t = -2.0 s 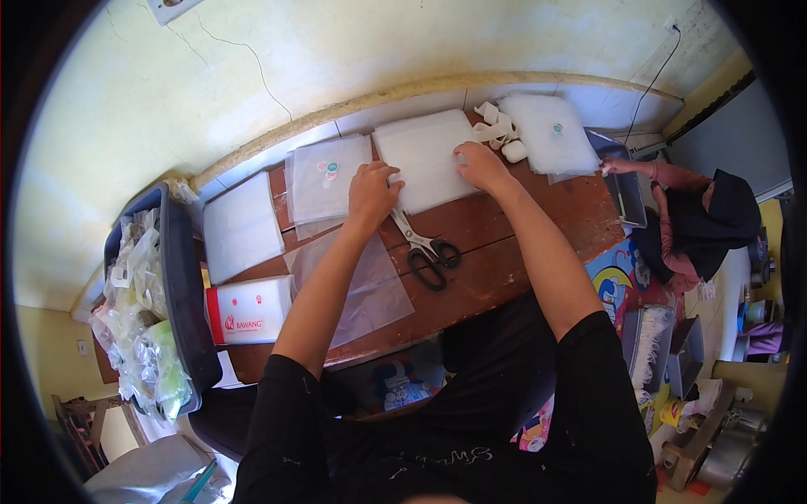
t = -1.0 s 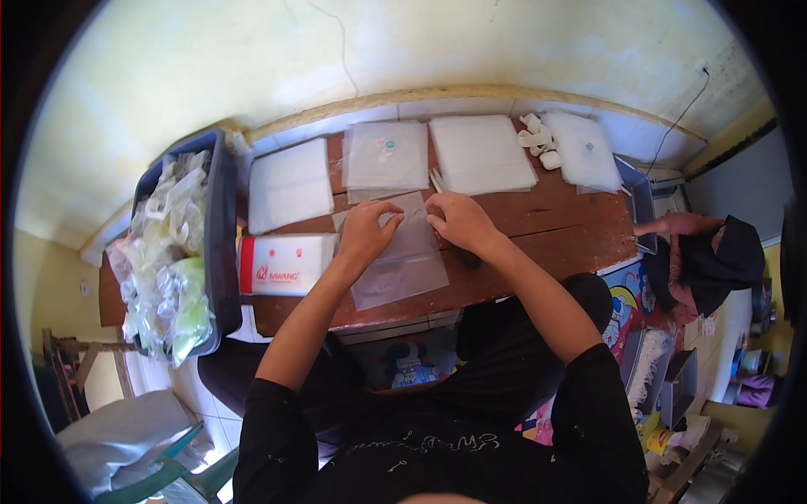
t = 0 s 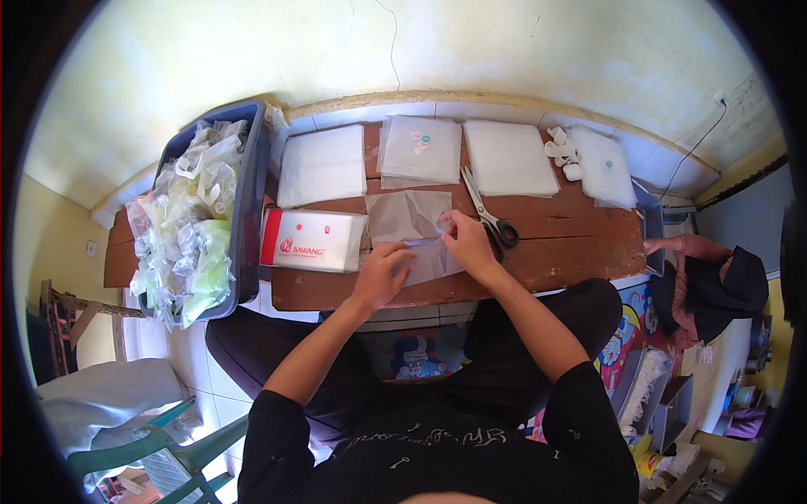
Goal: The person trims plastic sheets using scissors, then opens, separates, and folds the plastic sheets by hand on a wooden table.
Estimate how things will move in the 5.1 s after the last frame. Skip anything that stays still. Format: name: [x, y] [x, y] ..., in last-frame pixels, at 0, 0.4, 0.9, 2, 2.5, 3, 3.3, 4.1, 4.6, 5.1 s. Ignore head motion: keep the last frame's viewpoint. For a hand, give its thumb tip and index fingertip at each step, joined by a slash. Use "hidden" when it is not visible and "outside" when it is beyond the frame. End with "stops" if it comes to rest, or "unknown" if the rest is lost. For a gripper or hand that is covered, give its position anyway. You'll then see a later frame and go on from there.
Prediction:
clear square plastic sheet: [411, 234] [403, 253] [376, 234] [325, 170] [325, 167] [318, 168] stops
left hand: [409, 268]/[412, 255] [385, 239]/[362, 196] [345, 213]/[355, 207] [286, 168]/[276, 150] [288, 165]/[280, 149] [363, 240]/[350, 224] [350, 247]/[347, 228] [357, 253]/[359, 225] [362, 253]/[361, 229] [367, 250]/[361, 233]
right hand: [443, 236]/[444, 221] [434, 259]/[425, 256] [417, 204]/[432, 180] [356, 156]/[361, 143] [355, 157]/[360, 143] [363, 221]/[364, 217] [369, 246]/[365, 242] [365, 248]/[364, 246] [376, 245]/[376, 242] [394, 232]/[393, 230]

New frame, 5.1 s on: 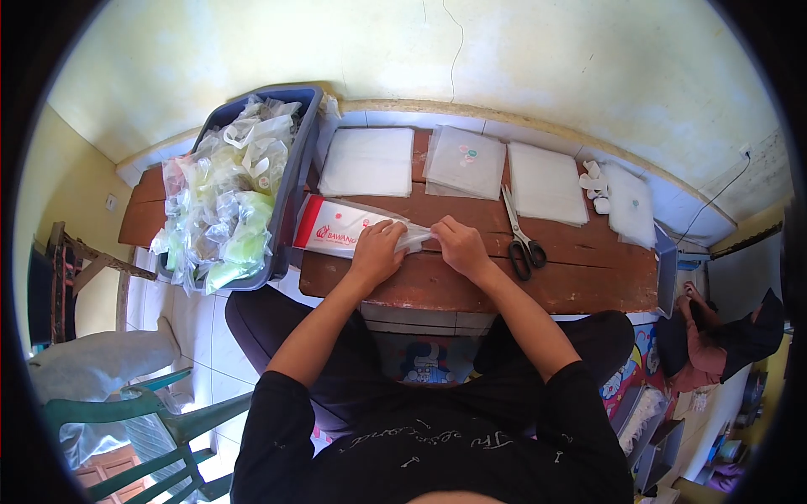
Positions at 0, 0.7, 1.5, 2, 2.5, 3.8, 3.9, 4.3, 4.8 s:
long clear plastic bag: [417, 234] [425, 236] [421, 241] [419, 240] [419, 242] [423, 241] [428, 242] [470, 222] [460, 203]
left hand: [405, 249]/[403, 232] [408, 255]/[405, 238] [410, 262]/[408, 226] [410, 267]/[409, 220] [409, 269]/[411, 222] [391, 254]/[404, 223] [391, 252]/[404, 222] [395, 248]/[404, 222] [388, 218]/[407, 209]
right hand: [436, 235]/[436, 233] [448, 227]/[450, 228] [421, 262]/[424, 254] [429, 252]/[434, 250] [414, 254]/[411, 256] [433, 248]/[417, 245] [445, 246]/[426, 246] [520, 219]/[492, 214] [510, 221]/[495, 225]

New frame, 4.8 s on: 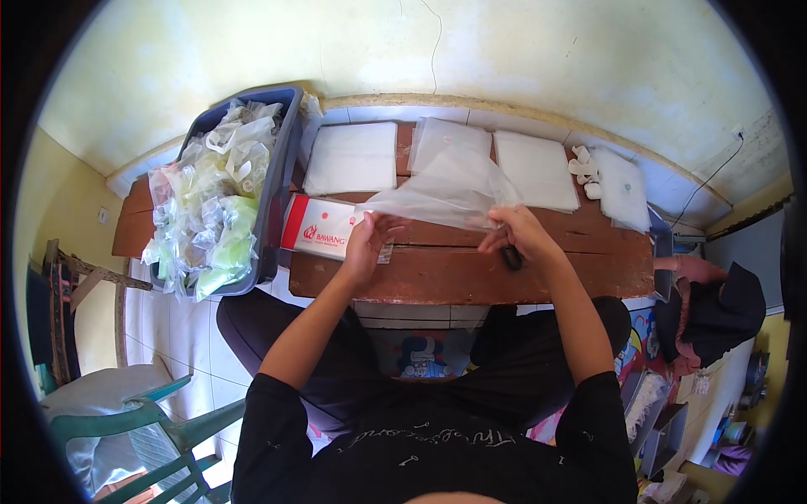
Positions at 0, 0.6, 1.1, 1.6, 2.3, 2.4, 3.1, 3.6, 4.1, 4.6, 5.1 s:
long clear plastic bag: [444, 195] [463, 228] [451, 235] [453, 229] [450, 226] [450, 226] [441, 266] [453, 265] [448, 259] [440, 230] [445, 230]
left hand: [372, 214]/[391, 204] [414, 243]/[407, 232] [409, 264]/[411, 245] [404, 261]/[402, 252] unknown
right hand: [496, 211]/[481, 215] [493, 217]/[487, 222] [501, 212]/[498, 209] [489, 213]/[494, 201] [476, 192]/[474, 189] [476, 198]/[473, 195] [487, 254]/[481, 256] [494, 223]/[494, 219] [486, 216]/[484, 208] [492, 212]/[491, 191] [509, 198]/[502, 186]

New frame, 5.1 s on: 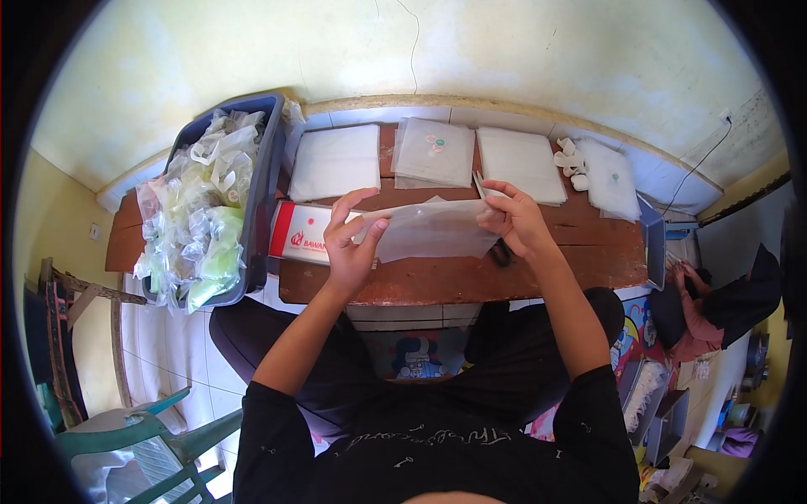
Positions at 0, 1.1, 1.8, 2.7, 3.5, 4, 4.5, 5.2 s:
long clear plastic bag: [429, 229] [436, 233] [438, 233] [440, 242] [446, 227] [404, 242] [413, 308] [437, 257]
left hand: [388, 222]/[389, 214] [373, 207]/[370, 189] [392, 240]/[391, 244] [392, 242]/[385, 226] [390, 226]/[396, 227] [394, 236]/[397, 233] [404, 261]/[401, 262] [395, 227]/[393, 225]
right hand: [492, 194]/[485, 183] [482, 194]/[479, 189] [487, 207]/[491, 195] [428, 294]/[421, 285] [504, 193]/[507, 181] [469, 231]/[460, 197] [446, 285]/[439, 263] [466, 207]/[469, 197]

